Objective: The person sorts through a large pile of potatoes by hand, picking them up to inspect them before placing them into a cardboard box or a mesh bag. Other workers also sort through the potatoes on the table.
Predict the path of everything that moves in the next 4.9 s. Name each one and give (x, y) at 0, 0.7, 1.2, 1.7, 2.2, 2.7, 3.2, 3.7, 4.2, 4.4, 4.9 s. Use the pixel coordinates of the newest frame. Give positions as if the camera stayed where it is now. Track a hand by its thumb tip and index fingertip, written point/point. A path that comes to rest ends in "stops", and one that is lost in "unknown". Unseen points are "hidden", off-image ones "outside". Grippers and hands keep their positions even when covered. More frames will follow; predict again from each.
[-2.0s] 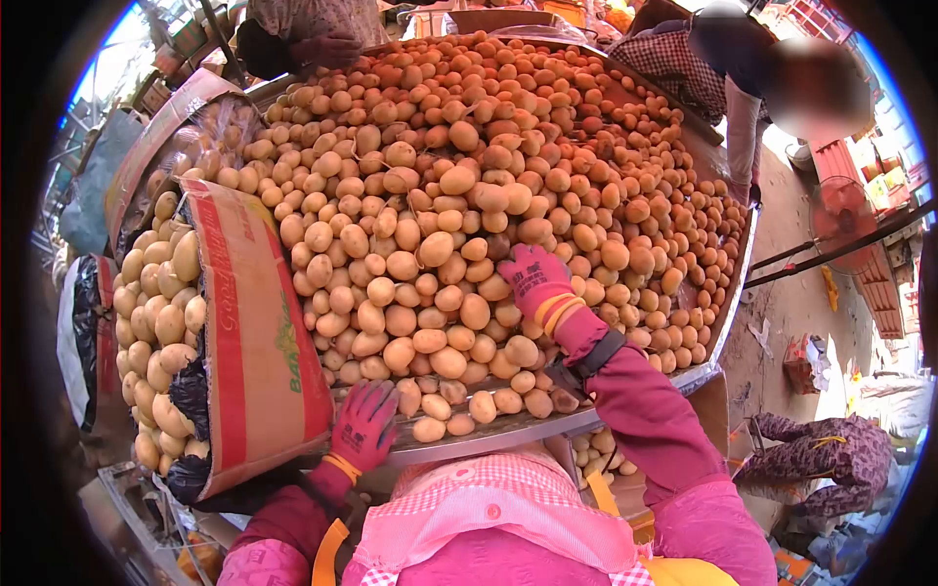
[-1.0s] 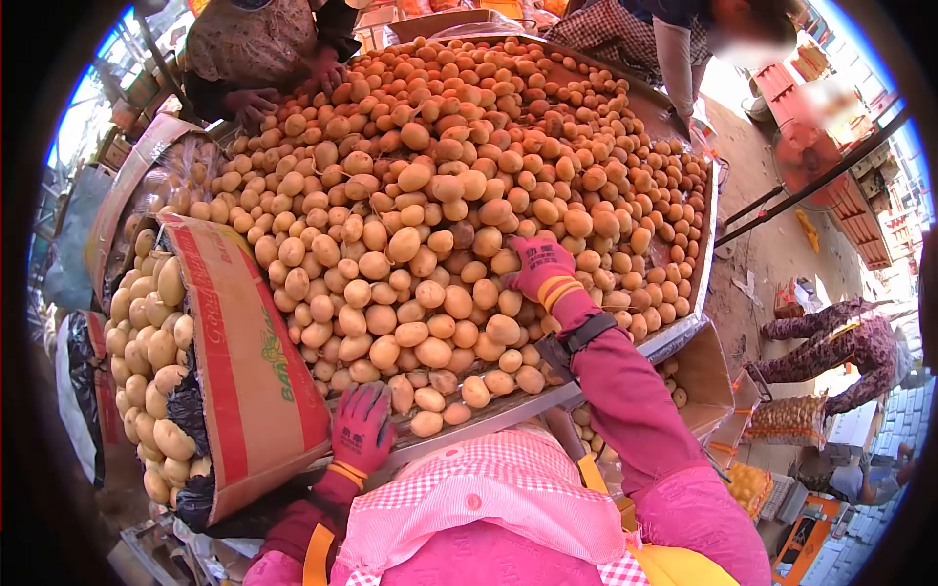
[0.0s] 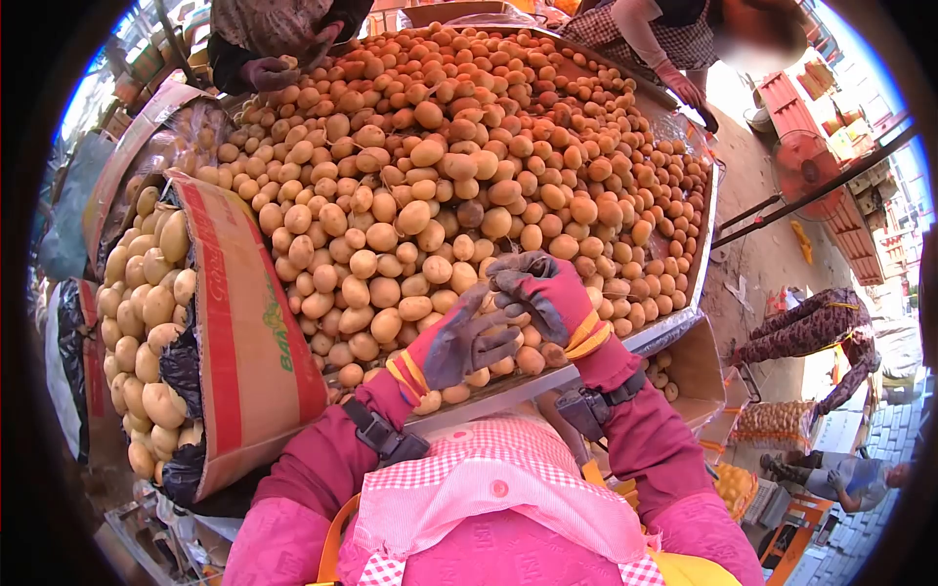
pale yellow potato: (491, 305) (449, 319) (450, 344) (437, 346) (514, 351) (503, 347) (499, 349) (504, 342) (672, 357) hidden hidden
left hand: (491, 315)/(508, 294) (470, 338)/(459, 294) (468, 365)/(453, 309) (450, 358)/(449, 323) (510, 369)/(521, 329) (500, 375)/(506, 320) (495, 379)/(505, 327) (490, 351)/(493, 317) (529, 331)/(536, 312) (482, 259)/(480, 230) (475, 353)/(472, 331)
right hand: (507, 274)/(498, 266) (642, 173)/(628, 157) (474, 341)/(485, 329) (500, 394)/(502, 345) (518, 379)/(539, 314) (516, 374)/(523, 336) (515, 356)/(519, 328) (505, 389)/(511, 378) (658, 356)/(661, 341) (673, 376)/(673, 378) (536, 264)/(538, 233)

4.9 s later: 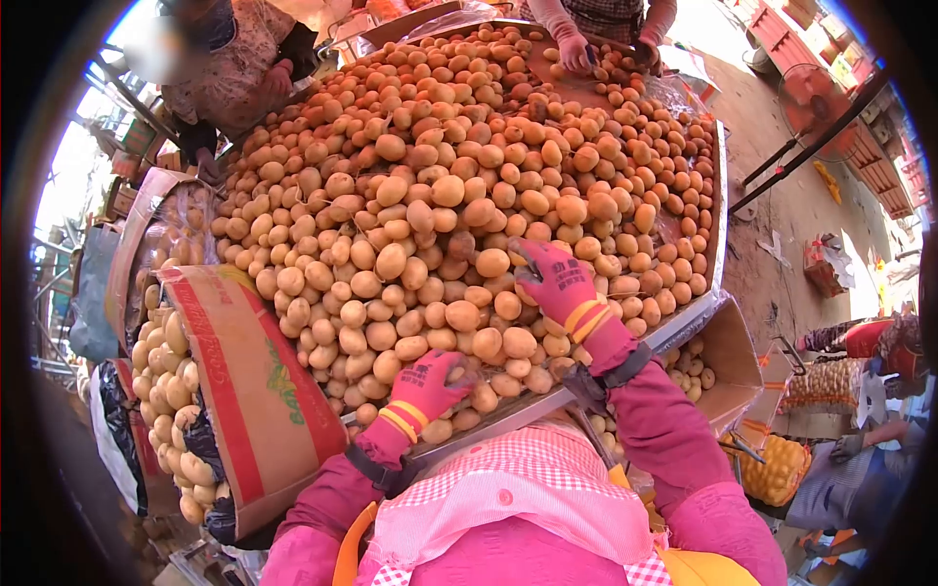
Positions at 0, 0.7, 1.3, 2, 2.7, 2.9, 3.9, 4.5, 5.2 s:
oval yellow potato: hidden hidden hidden hidden hidden hidden (472, 312) (444, 314) (488, 283)
left hand: (471, 384)/(468, 362) (416, 351)/(412, 326) (476, 300)/(479, 272) (441, 336)/(430, 295) (416, 330)/(400, 294) (417, 323)/(403, 289) (447, 320)/(455, 304) (425, 313)/(440, 295) (378, 323)/(354, 296)
right hand: (520, 285)/(518, 250) (532, 342)/(527, 320) (750, 410)/(729, 402) (547, 334)/(564, 280) (562, 218)/(561, 179) (512, 247)/(495, 220) (470, 316)/(448, 275) (459, 321)/(447, 287) (515, 312)/(509, 288)

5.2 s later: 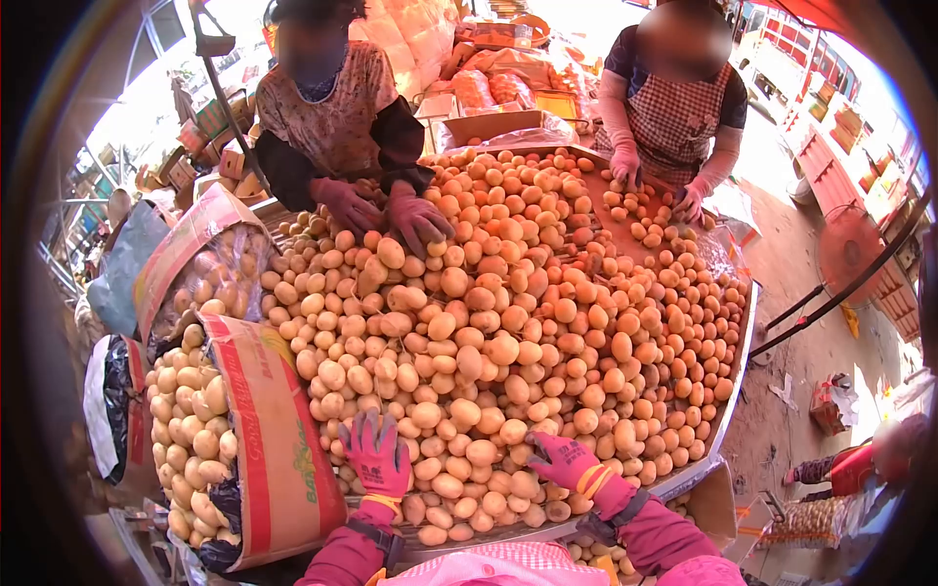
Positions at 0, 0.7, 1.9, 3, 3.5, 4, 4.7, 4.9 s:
left hand: (409, 445)/(393, 416) (387, 426)/(382, 413) (396, 435)/(392, 426) stops
right hand: (530, 461)/(529, 437) (528, 452)/(531, 442) (529, 451)/(533, 440) (526, 453)/(532, 441) (524, 452)/(533, 442) (526, 449)/(532, 445) (512, 209)/(497, 190) (498, 204)/(482, 188)

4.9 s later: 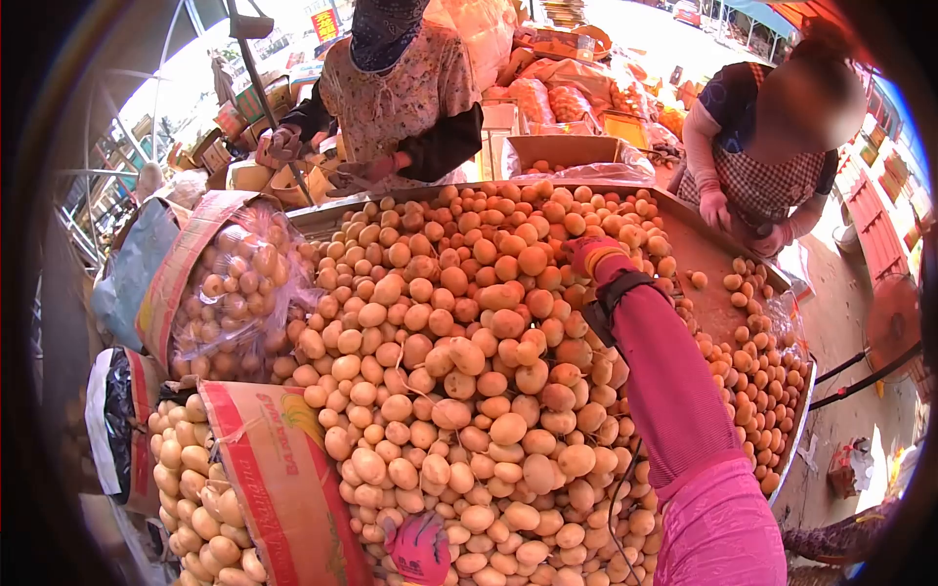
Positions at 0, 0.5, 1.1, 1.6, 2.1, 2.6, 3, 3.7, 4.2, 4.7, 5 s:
left hand: (445, 535)/(437, 516) (442, 534)/(438, 517) (447, 538)/(440, 520) (441, 539)/(435, 524) (443, 542)/(435, 526) (445, 525)/(440, 515) (447, 540)/(439, 524) (449, 553)/(441, 536) (451, 546)/(439, 526) (451, 542)/(437, 519) (458, 546)/(445, 525)
right hand: (581, 263)/(563, 238) (537, 231)/(524, 213) (576, 420)/(584, 375) (595, 503)/(599, 461) (469, 398)/(466, 358) (569, 251)/(576, 215) (564, 354)/(571, 322) outside/(606, 582) (645, 459)/(667, 421) (638, 372)/(645, 358) (632, 447)/(641, 417)

